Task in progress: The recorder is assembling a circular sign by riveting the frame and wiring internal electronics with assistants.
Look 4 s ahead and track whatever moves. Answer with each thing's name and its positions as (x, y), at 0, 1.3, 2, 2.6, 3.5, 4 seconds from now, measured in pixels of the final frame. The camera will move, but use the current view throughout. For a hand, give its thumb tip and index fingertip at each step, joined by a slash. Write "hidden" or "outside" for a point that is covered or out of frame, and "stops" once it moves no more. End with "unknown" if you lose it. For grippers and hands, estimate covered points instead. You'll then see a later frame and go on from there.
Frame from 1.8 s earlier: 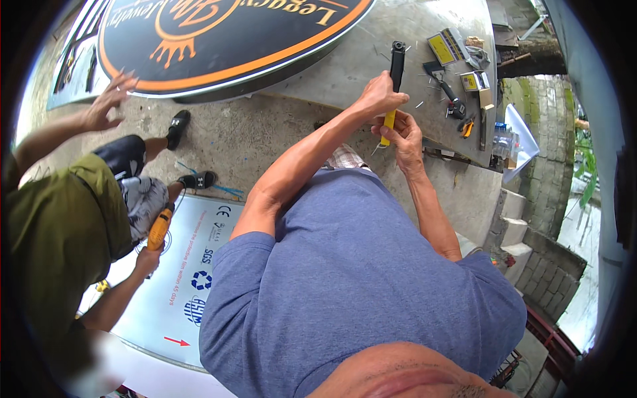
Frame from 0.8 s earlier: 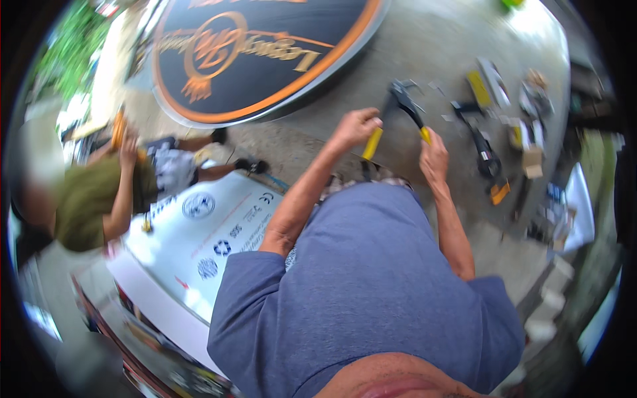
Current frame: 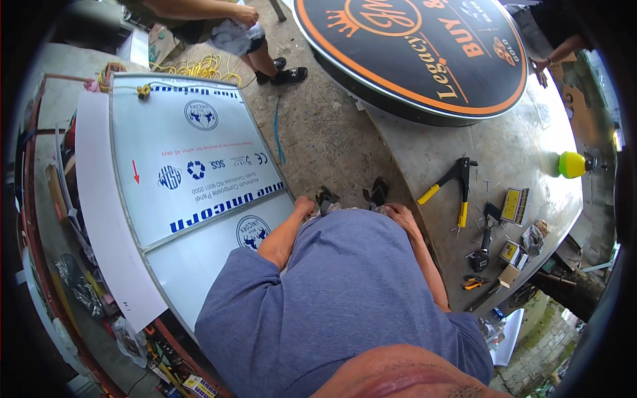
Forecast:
right hand: (388, 207)/(389, 206) (283, 96)/(287, 96) (274, 73)/(279, 76) outside outside outside

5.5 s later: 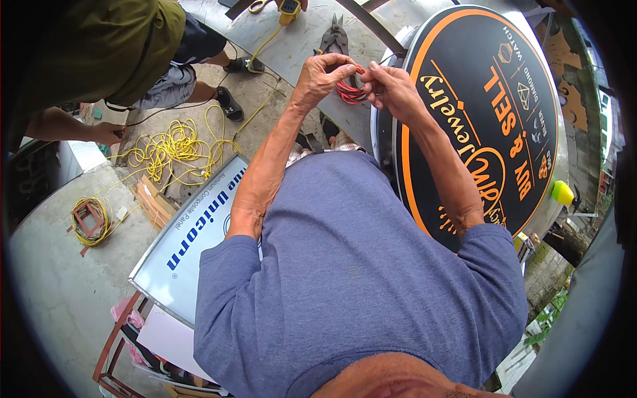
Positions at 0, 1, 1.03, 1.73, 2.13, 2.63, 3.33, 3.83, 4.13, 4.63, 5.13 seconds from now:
coil of red electrical wire: (351, 88) (355, 85) (354, 85) (354, 83) (353, 82) (353, 83) (344, 81) (329, 52) (323, 42) (328, 47) (347, 35)
left hand: (354, 69)/(354, 65) (357, 78)/(360, 81) (357, 78)/(360, 82) (356, 76)/(359, 76) (359, 86)/(360, 85) (351, 76)/(354, 78) (326, 55)/(321, 44) (281, 28)/(272, 26) (296, 45)/(290, 46) (294, 28)/(296, 21) (282, 24)/(283, 16)
right hand: (369, 68)/(364, 80) (370, 77)/(365, 68) (368, 78)/(363, 70) (371, 71)/(368, 62) (368, 88)/(367, 80) (374, 69)/(375, 67) (333, 72)/(335, 65) (309, 10)/(309, 9) (307, 9)/(310, 9) (306, 10)/(305, 13) (300, 13)/(305, 5)

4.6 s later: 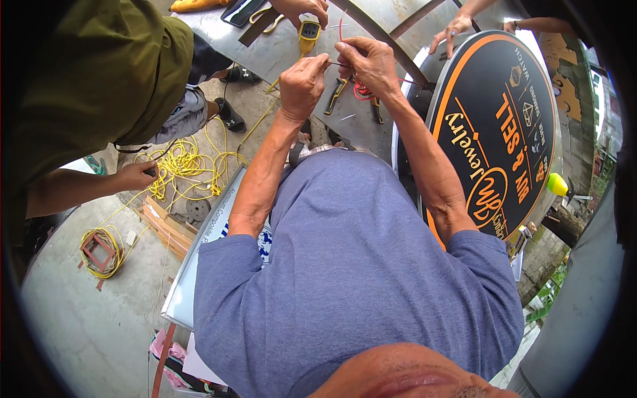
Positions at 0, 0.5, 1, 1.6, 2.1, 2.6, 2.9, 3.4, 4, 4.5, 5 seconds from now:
coil of red electrical wire: (363, 88) (380, 72) (378, 75) (375, 86) (379, 88) (374, 92) (370, 96) (365, 87) stops
yellow extension cord socket: (309, 35) (309, 35) (309, 35) (305, 36) (328, 54) (333, 50) stops
left hand: (326, 64)/(328, 55) (309, 56)/(311, 47) (312, 55)/(310, 48) (316, 52)/(301, 53) (333, 66)/(320, 59) (341, 81)/(336, 64) (347, 75)/(348, 67) (320, 56)/(317, 52) stops
right hand: (339, 45)/(336, 45) (330, 44)/(334, 33) (331, 36)/(334, 28) (381, 52)/(379, 52) (384, 61)/(384, 58) (368, 58)/(365, 57) (355, 58)/(352, 58) (354, 56)/(352, 45) (363, 58)/(364, 50) (360, 56)/(361, 49) (355, 55)/(354, 49)

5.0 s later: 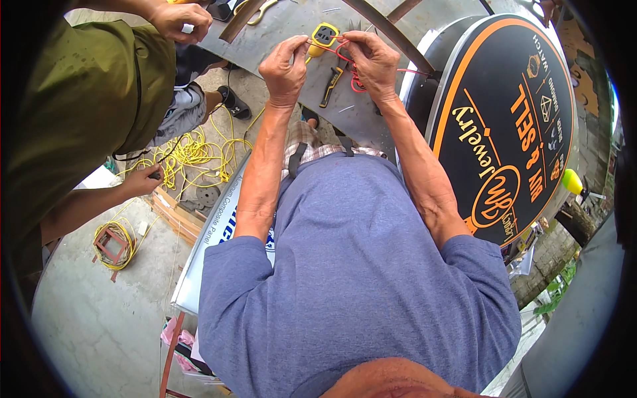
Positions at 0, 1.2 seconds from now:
coil of red electrical wire: (358, 76) (384, 62)

